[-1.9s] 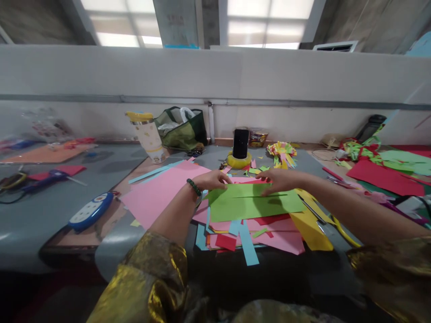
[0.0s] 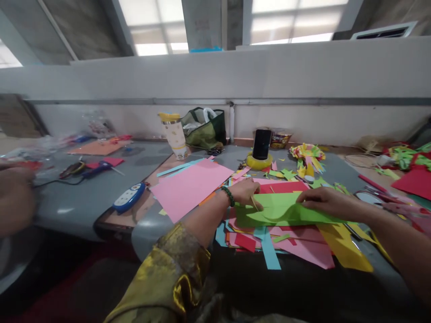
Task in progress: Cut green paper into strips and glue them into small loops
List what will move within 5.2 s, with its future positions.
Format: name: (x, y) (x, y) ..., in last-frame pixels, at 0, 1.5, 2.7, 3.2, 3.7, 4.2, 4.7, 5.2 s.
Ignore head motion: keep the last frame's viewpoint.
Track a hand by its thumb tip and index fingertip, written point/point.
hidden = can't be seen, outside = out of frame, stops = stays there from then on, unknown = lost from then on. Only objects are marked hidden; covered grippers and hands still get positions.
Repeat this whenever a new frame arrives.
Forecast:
long green paper strip: (290, 207) (267, 199) (263, 207) (262, 207) (268, 208) (274, 206) (277, 197) (276, 205)
left hand: (258, 209)/(258, 194) (262, 194)/(265, 187) (246, 206)/(238, 213) (244, 208)/(235, 205) (248, 201)/(238, 205) (244, 199)/(235, 202) (233, 199)/(219, 200) (237, 213)/(234, 201)
right hand: (297, 205)/(298, 209) (290, 200)/(280, 200) (291, 212)/(291, 218) (292, 214)/(296, 213) (294, 214)/(299, 218) (310, 221)/(315, 223) (322, 200)/(325, 203) (329, 205)/(338, 209)

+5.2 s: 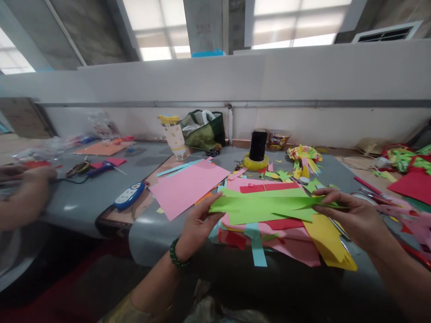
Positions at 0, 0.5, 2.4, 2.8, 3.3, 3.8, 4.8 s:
long green paper strip: (264, 205) (271, 206) (269, 207) (273, 210) (274, 209) (275, 210) (260, 206)
left hand: (226, 212)/(224, 200) (223, 209)/(217, 210) (225, 209)/(212, 202) (226, 208)/(217, 201) (226, 209)/(217, 199) (225, 207)/(218, 206) (224, 204)/(239, 196)
right hand: (312, 204)/(323, 208) (318, 211)/(332, 211) (327, 207)/(328, 205) (325, 207)/(332, 205) unknown

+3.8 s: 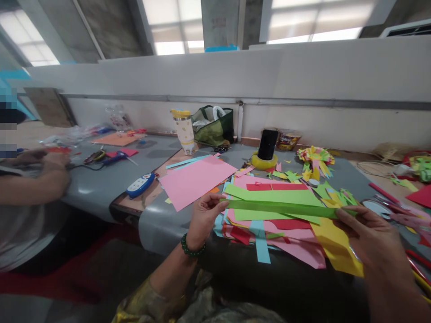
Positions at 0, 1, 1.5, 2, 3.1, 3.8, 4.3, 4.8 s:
long green paper strip: (281, 208) (266, 204) (269, 208) (269, 209) (273, 209) (259, 212) (258, 213) (268, 211)
left hand: (231, 201)/(224, 200) (229, 199)/(244, 193) (236, 210)/(237, 211) unknown
right hand: (331, 209)/(343, 208) (298, 204)/(301, 201) (298, 205)/(297, 199) (297, 205)/(296, 199) (299, 214)/(295, 216) (299, 216)/(277, 204) (293, 217)/(281, 218) (317, 222)/(304, 219)

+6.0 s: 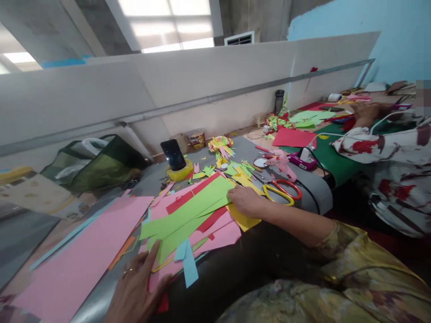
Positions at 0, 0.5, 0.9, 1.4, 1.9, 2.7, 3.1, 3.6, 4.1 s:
long green paper strip: (192, 224) (193, 224) (205, 207) (187, 218) (184, 217) (184, 217) (179, 218) (182, 217) (186, 217)
slim knife with dark handle: hidden (246, 188) (246, 188) (244, 185) (251, 184) (248, 188) (247, 191) (274, 181) (251, 201)
right hand: (236, 200)/(231, 203) (263, 180)/(259, 179) (281, 188)/(277, 189) (248, 189)/(249, 190) (267, 188)/(265, 187) (263, 194)/(262, 193) (259, 198)/(257, 197) (286, 190)/(285, 188) (264, 204)/(262, 204)

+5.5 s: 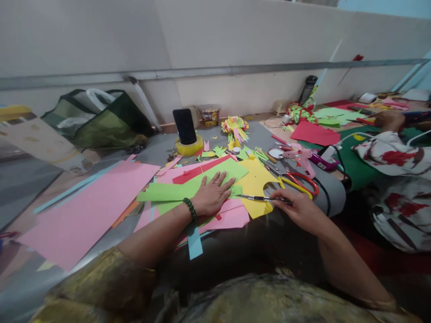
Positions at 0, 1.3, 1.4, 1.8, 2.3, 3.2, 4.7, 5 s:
long green paper strip: (190, 192) (199, 197) (200, 197) (200, 197) (206, 198) (225, 190) stops
slim knife with dark handle: (259, 198) (256, 200) (256, 200) (246, 202) (243, 202) (249, 196) (246, 200) (242, 201)
left hand: (231, 190)/(234, 178) (232, 208)/(236, 187) (233, 209)/(236, 188) (234, 209)/(237, 187) (213, 222)/(216, 192) (233, 204)/(230, 182) (218, 229)/(222, 193) (218, 230)/(222, 194)
right hand: (270, 199)/(268, 202) (268, 201)/(265, 204) (267, 201)/(264, 204) (259, 202)/(257, 206) (255, 203)/(254, 206) (258, 197)/(257, 200) (257, 199)/(253, 201) (252, 201)/(250, 203)

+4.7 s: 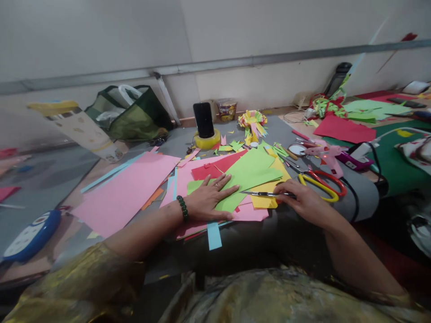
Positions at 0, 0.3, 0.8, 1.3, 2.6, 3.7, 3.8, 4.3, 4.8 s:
long green paper strip: (242, 187) (243, 187) (241, 186) hidden (246, 185) (244, 185) (243, 181) (245, 179) (243, 177)
slim knife with dark handle: (264, 195) (259, 196) (262, 194) (252, 197) (242, 203) (228, 218) (261, 195) (291, 173) (291, 172)
left hand: (235, 221)/(238, 187) (235, 222)/(239, 187) (225, 223)/(231, 186) unknown
right hand: (275, 194)/(271, 197) (270, 196)/(267, 199) (273, 194)/(270, 197) (266, 197)/(264, 200) (254, 201)/(251, 206) (249, 211)/(244, 215) (280, 197)/(273, 199) (296, 178)/(291, 179) (288, 179)/(284, 179)

